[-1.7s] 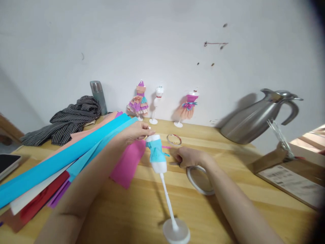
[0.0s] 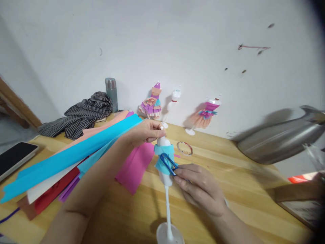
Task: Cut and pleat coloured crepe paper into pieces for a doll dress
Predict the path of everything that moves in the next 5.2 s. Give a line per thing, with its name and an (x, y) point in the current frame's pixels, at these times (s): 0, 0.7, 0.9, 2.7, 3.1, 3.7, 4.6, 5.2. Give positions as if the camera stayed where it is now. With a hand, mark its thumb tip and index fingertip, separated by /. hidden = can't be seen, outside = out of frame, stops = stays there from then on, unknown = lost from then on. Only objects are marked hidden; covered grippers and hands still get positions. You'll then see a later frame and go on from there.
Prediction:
mini mannequin with blue bodice: (165, 161) (167, 161) (167, 161) (196, 187) (222, 200) (180, 141) (218, 128) (233, 134)
blue thread snips: (169, 164) (171, 164) (171, 163) hidden hidden (176, 174) stops
left hand: (169, 133)/(162, 137) (172, 134)/(165, 137) (172, 133)/(165, 137) (206, 157)/(216, 169) (252, 185)/(264, 203) (170, 106)/(171, 108) (166, 140)/(163, 143) (168, 139)/(161, 145)
right hand: (179, 179)/(173, 178) (180, 176)/(175, 172) (180, 177)/(174, 172) unknown

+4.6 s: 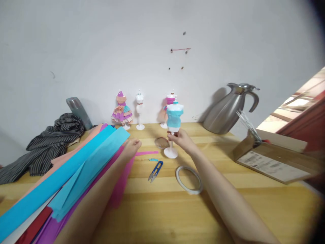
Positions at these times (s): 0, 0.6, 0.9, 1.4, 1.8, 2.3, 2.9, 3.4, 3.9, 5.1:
mini mannequin with blue bodice: (174, 120) (189, 120) (189, 121) (189, 121) (189, 121) (189, 120) (189, 120) (188, 116) (163, 122) (161, 132)
light blue crepe paper sheet: (91, 168) (91, 168) (91, 168) (91, 168) (91, 168) (81, 176) (101, 145) (103, 149) (115, 152) (102, 142)
long bright blue crepe paper strip: (56, 178) (56, 178) (56, 178) (56, 178) (56, 178) (42, 190) (40, 191) (43, 191) (47, 187) (37, 197)
left hand: (140, 143)/(137, 147) (142, 141)/(137, 150) (143, 144)/(141, 148) (142, 143)/(136, 151) (142, 149)/(136, 150) (112, 139)/(114, 137) (104, 129)/(103, 131) (106, 135)/(105, 136) (120, 140)/(119, 142) (101, 119)/(110, 117)
right hand: (168, 136)/(168, 133) (178, 133)/(179, 132) (177, 134)/(179, 133) (174, 140)/(176, 138) (173, 142)/(175, 139) (173, 141)/(175, 140) (173, 141)/(174, 141) (171, 138)/(172, 138) (151, 154)/(154, 153) (151, 154)/(151, 156)

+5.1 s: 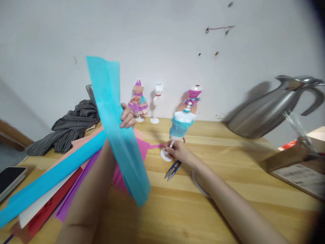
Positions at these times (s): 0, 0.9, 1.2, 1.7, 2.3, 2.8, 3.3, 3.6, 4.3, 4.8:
light blue crepe paper sheet: (119, 129) (98, 141) (105, 118) (93, 140) (100, 138) (100, 138) (69, 149) (87, 137) (66, 161) (66, 161)
long bright blue crepe paper strip: (63, 166) (63, 166) (63, 166) (63, 166) (63, 166) (63, 166) (63, 166) (63, 166) (120, 129) (78, 142)
stack of purple and assorted crepe paper: (79, 183) (79, 183) (79, 183) (79, 183) (79, 183) (79, 183) (79, 183) (79, 183) (93, 184) (77, 174)
left hand: (119, 105)/(129, 104) (121, 125)/(122, 127) (114, 112)/(115, 117) (128, 128)/(128, 124) (138, 136)/(138, 136) (144, 137)/(140, 136) (115, 120)/(111, 119) (106, 127)/(100, 122) (116, 140)/(114, 133) (104, 129)/(104, 124)

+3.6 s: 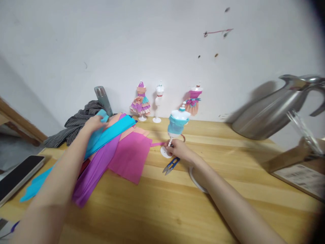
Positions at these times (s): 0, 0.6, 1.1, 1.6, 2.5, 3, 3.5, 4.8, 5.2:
light blue crepe paper sheet: (94, 132) (79, 145) (79, 145) (79, 145) (79, 145) (79, 145) (79, 145) (79, 145) (77, 141)
long bright blue crepe paper strip: (99, 140) (122, 126) (87, 136) (88, 141) (91, 154) stops
stack of purple and assorted crepe paper: (99, 166) (98, 169) (85, 158) (88, 162) (93, 168) stops
large magenta crepe paper sheet: (130, 157) (130, 157) (130, 157) (130, 157) (120, 131) (136, 151) (148, 166) (153, 170) (154, 170)
folded magenta crepe paper: hidden hidden hidden hidden (119, 154) (119, 154) (160, 175) (161, 183) (163, 183)
left hand: (111, 125)/(106, 121) (119, 137)/(118, 131) (108, 127)/(109, 123) unknown
right hand: (167, 148)/(166, 151) (167, 149)/(166, 151) (167, 149)/(165, 151) (166, 149)/(165, 151) (167, 148)/(166, 149) (171, 160)/(174, 164) (165, 164)/(158, 166) (148, 160)/(146, 155) (148, 161)/(146, 156)

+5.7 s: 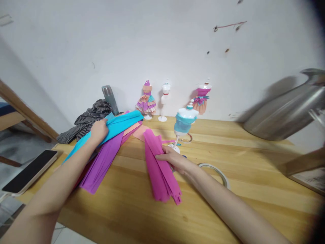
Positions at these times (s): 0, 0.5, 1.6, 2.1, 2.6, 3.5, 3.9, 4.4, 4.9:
light blue crepe paper sheet: (86, 139) (93, 134) (89, 137) (85, 135) (87, 136) (90, 136) stops
long bright blue crepe paper strip: (107, 134) (121, 123) (92, 144) (87, 136) (89, 145) stops
stack of purple and assorted crepe paper: (104, 159) (99, 155) (123, 125) (105, 140) (99, 157) stops
large magenta crepe paper sheet: (161, 167) (161, 168) (160, 169) (151, 163) (145, 159) (156, 174) (148, 160) (126, 141) (130, 145)
folded magenta crepe paper: (171, 180) (171, 180) (170, 183) (160, 178) (151, 171) (164, 192) (152, 174) (122, 153) (128, 158)
small pink crepe paper piece: hidden (124, 138) (124, 138) (124, 115) (124, 116) (155, 164) (148, 154) (134, 128) (142, 145)
small peach crepe paper piece: (140, 133) (140, 133) (140, 133) (140, 133) (140, 133) (140, 133) (136, 122) hidden hidden
left hand: (104, 126)/(107, 121) (114, 136)/(117, 126) (122, 133)/(122, 130) (117, 122)/(116, 124) (120, 114)/(122, 106) (134, 131)/(134, 133) (134, 120)/(131, 121) (132, 116)/(135, 115) (144, 143)/(149, 140)
right hand: (155, 159)/(153, 153) (155, 159)/(152, 153) (154, 156)/(152, 151) (147, 149)/(146, 144) (145, 142)/(146, 140) (154, 155)/(153, 150) (150, 143)/(148, 140) (130, 135)/(131, 130) unknown

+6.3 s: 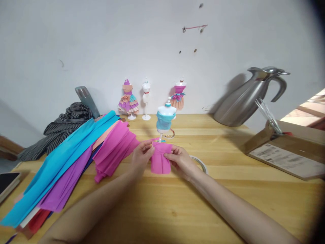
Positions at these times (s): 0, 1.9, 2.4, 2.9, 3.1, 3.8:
large magenta crepe paper sheet: (114, 149) (118, 148) (86, 129) (129, 155) (155, 170) (173, 202)
small pink crepe paper piece: (161, 158) (159, 196) (145, 181) (139, 176) (137, 175) (129, 169)
left hand: (158, 149)/(155, 144) (119, 137)/(119, 140) (92, 114)/(93, 116) (138, 143)/(141, 135) (161, 158)/(161, 148) (175, 186)/(170, 174)
right hand: (162, 155)/(161, 151) (156, 183)/(160, 187) (143, 172)/(141, 169) unknown

